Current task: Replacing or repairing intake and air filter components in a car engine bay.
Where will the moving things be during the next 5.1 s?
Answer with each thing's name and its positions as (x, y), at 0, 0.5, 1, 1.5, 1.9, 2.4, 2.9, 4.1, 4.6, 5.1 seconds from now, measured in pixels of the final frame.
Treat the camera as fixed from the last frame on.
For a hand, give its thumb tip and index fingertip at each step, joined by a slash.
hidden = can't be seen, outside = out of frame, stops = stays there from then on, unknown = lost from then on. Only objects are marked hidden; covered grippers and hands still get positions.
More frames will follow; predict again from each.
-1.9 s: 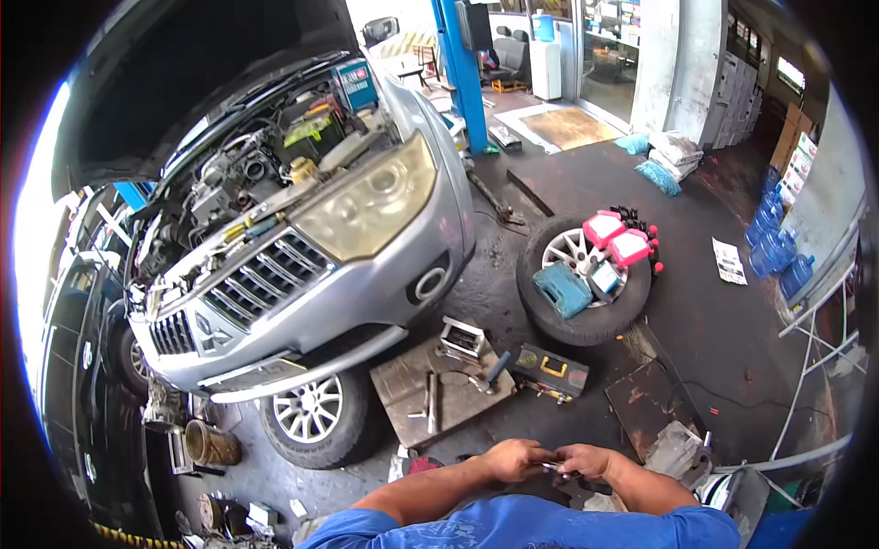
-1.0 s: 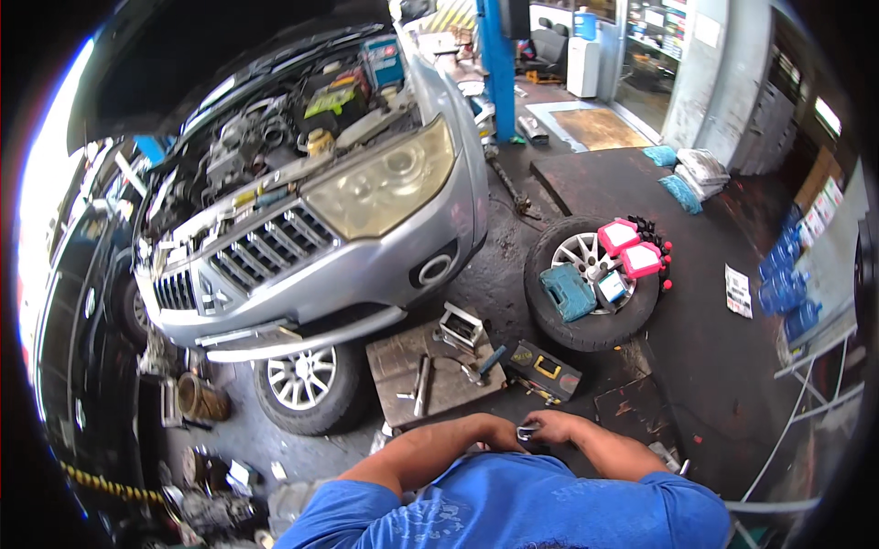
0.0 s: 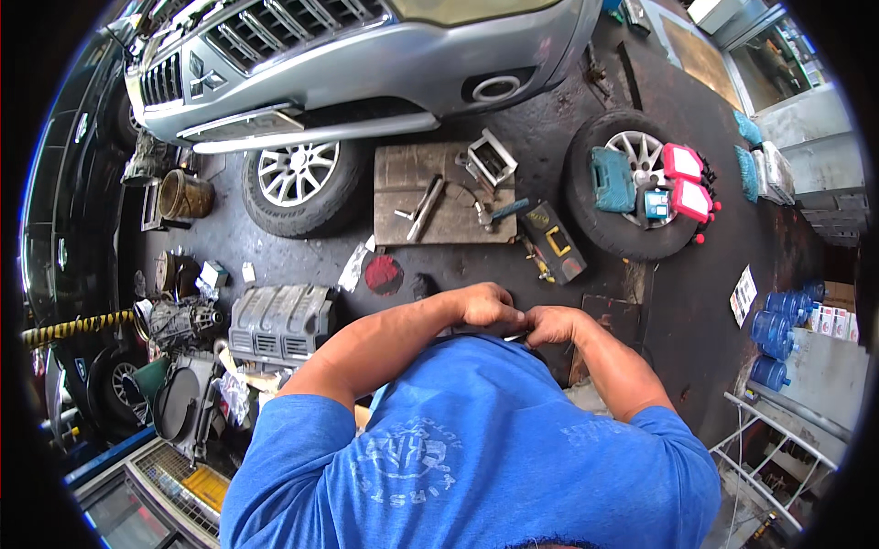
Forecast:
ratchet wrench with dark handle: (426, 196) (426, 196) (426, 198) (362, 268) (356, 218) (519, 34) (556, 36) hidden outside outside
long chrome socket: (402, 214) (402, 214) (394, 214) (383, 213) (371, 213) (440, 88) hidden hidden hidden hidden
short chrome socket: hidden hidden hidden hidden hidden hidden (241, 2) outside outside outside
left hand: (520, 312)/(507, 317) (418, 257)/(407, 251) (412, 223)/(406, 224) (376, 284)/(383, 287) (359, 223)/(368, 223) (433, 66)/(426, 62) outside/(245, 1) outside outside outside
right hand: (527, 351)/(503, 334) (500, 379)/(504, 368) (484, 358)/(490, 350) (395, 286)/(383, 259) (394, 233)/(381, 198) (514, 64)/(523, 34) (555, 75)/(556, 55) unknown

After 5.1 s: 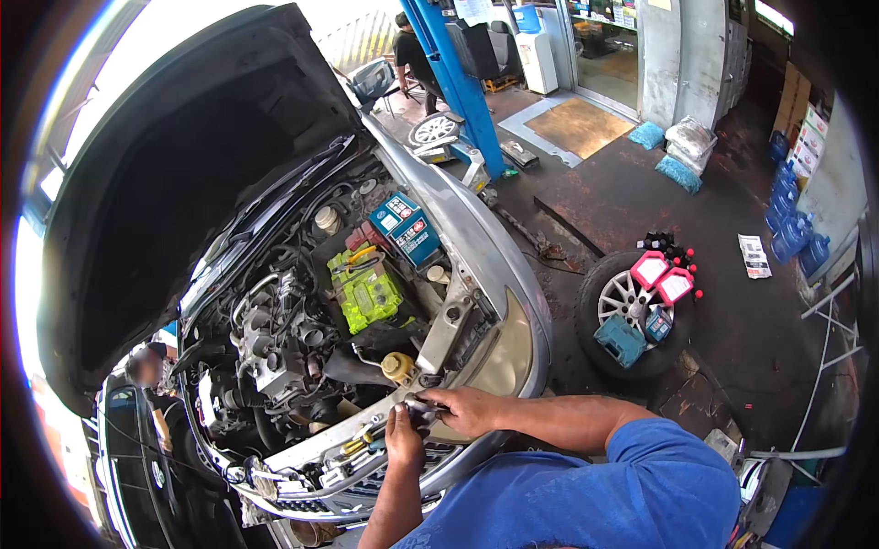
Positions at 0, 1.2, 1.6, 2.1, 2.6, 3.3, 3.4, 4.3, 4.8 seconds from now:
ratchet wrench with dark handle: (426, 406) (373, 374) (308, 293) (291, 240) (289, 255) (293, 254) (294, 252) (284, 260) (295, 260)
short chrome socket: (409, 408) (354, 406) (295, 324) (284, 260) hidden hidden hidden hidden hidden
left hand: (392, 406)/(407, 402) (354, 384)/(366, 393) (290, 310)/(303, 317) (297, 272)/(288, 282) (295, 274)/(295, 278) (294, 276)/(296, 277) (295, 276)/(296, 277) (291, 280)/(295, 279) (293, 277)/(287, 280)
right hand: (438, 417)/(423, 397) (361, 381)/(352, 366) (311, 290)/(311, 281) (289, 239)/(293, 232) (282, 251)/(285, 246) (289, 247)/(290, 245) (287, 247)/(289, 246) (272, 258)/(275, 255) (292, 251)/(290, 248)

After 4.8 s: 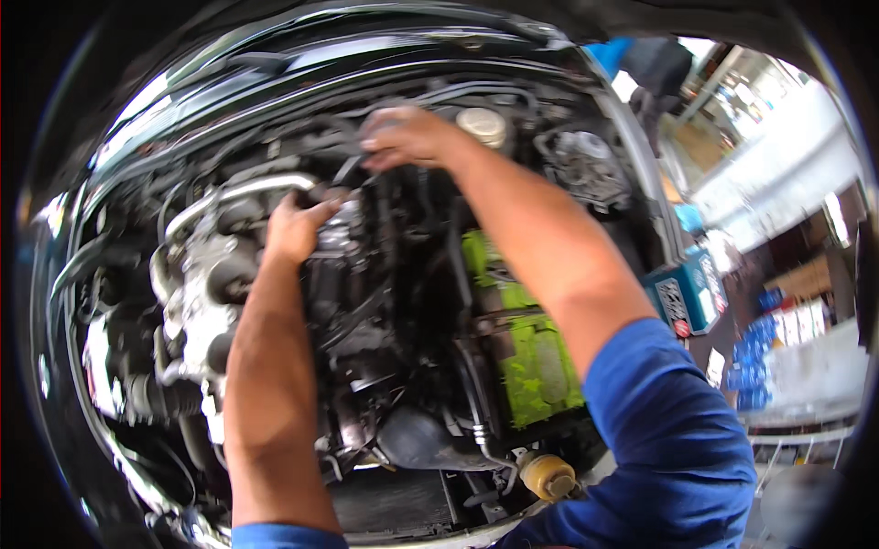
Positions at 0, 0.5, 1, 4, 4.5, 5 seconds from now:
ratchet wrench with dark handle: (352, 165) (344, 157) (375, 164) hidden hidden hidden
left hand: (333, 199)/(303, 189) (336, 197)/(340, 189) (336, 200)/(345, 189) unknown
right hand: (365, 146)/(357, 138) (344, 134)/(343, 134) (392, 160)/(387, 143) unknown

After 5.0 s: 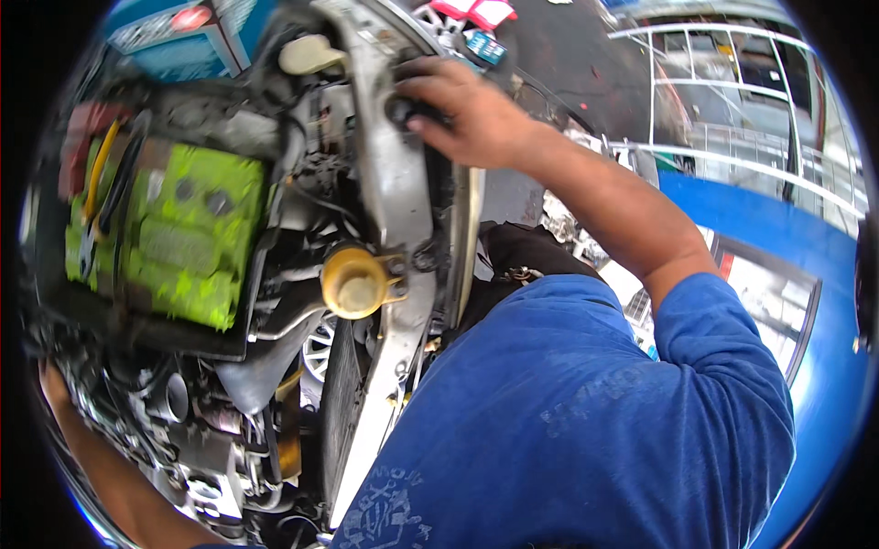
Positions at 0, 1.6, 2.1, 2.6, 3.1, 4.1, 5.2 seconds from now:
metal extension pipe: hidden hidden hidden (459, 221) (425, 224) (498, 190) (416, 94)
left hand: (43, 344)/(47, 339) (49, 328)/(47, 332) (338, 333)/(316, 347) (281, 435)/(274, 440) unknown
right hand: (418, 122)/(403, 88) (418, 124)/(403, 90) (467, 86)/(455, 58) (476, 233)/(474, 233) (432, 232)/(425, 231) (511, 195)/(510, 200) (493, 222)/(425, 147)

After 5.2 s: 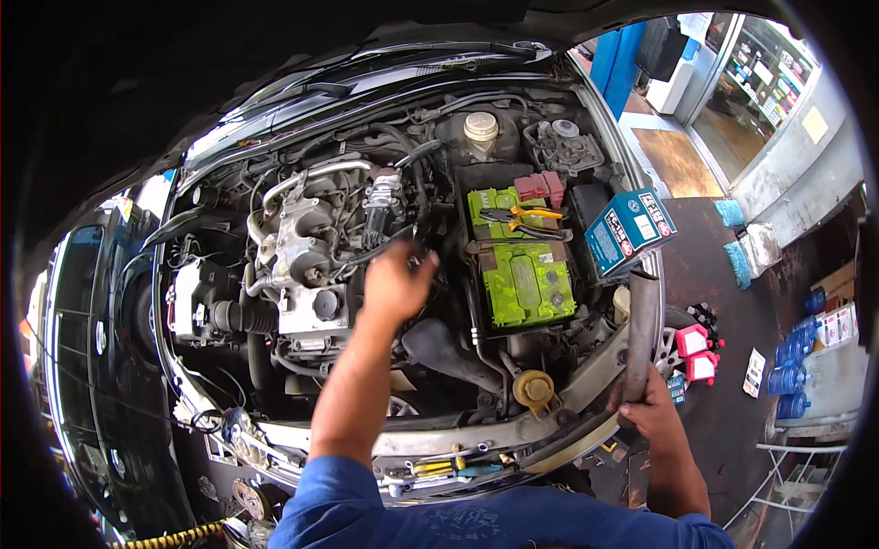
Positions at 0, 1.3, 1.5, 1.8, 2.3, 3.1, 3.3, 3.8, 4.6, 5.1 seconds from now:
ratchet wrench with dark handle: (418, 152) (406, 138) (410, 139) (407, 142) (406, 143) (397, 149) (395, 149) hidden hidden hidden
metal extension pipe: (640, 343) (531, 237) (535, 241) (542, 237) (513, 119) (448, 107) (449, 109) (441, 110) (444, 96) (419, 104)
left hand: (434, 257)/(415, 251) (394, 157)/(393, 145) (398, 159)/(396, 149) (402, 159)/(390, 156) (405, 158)/(392, 161) (420, 153)/(401, 156) (420, 150)/(398, 156) (420, 151)/(399, 151) (430, 146)/(407, 149) (423, 143)/(404, 148)
right hand: (622, 405)/(625, 363) (504, 285)/(515, 254) (505, 288)/(516, 259) (507, 283)/(518, 259) (453, 130)/(455, 119) (412, 138)/(408, 125) (447, 94)/(440, 84) (440, 86)/(434, 80) (438, 55)/(439, 61) (412, 53)/(415, 56)

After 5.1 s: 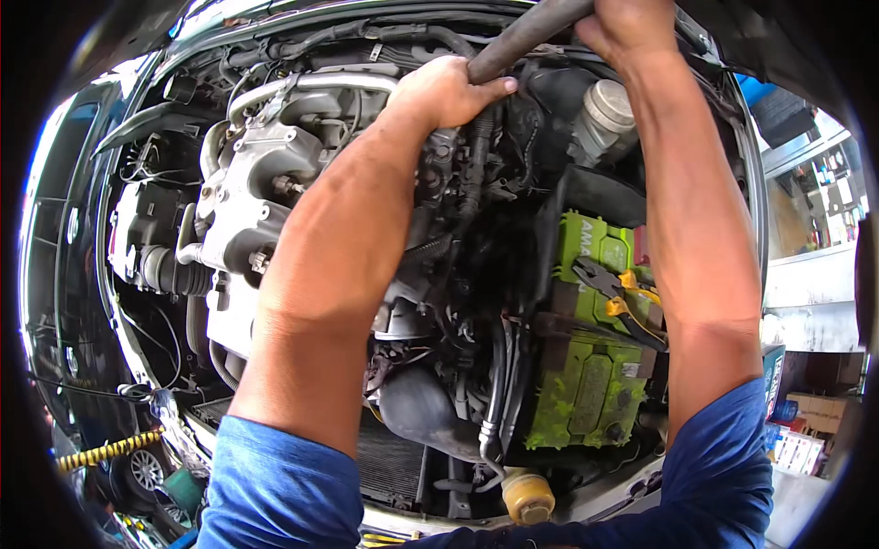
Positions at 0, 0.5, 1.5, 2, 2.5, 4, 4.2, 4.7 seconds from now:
metal extension pipe: (533, 27) (517, 33) (475, 30) (494, 32) (490, 17) (570, 40) (576, 42) (562, 30)
left hand: (517, 90)/(477, 84) (514, 81)/(474, 72) (495, 75)/(456, 64) (505, 61)/(460, 47) (454, 88)/(460, 76) (548, 86)/(519, 83) (548, 83)/(521, 84) (537, 77)/(512, 86)

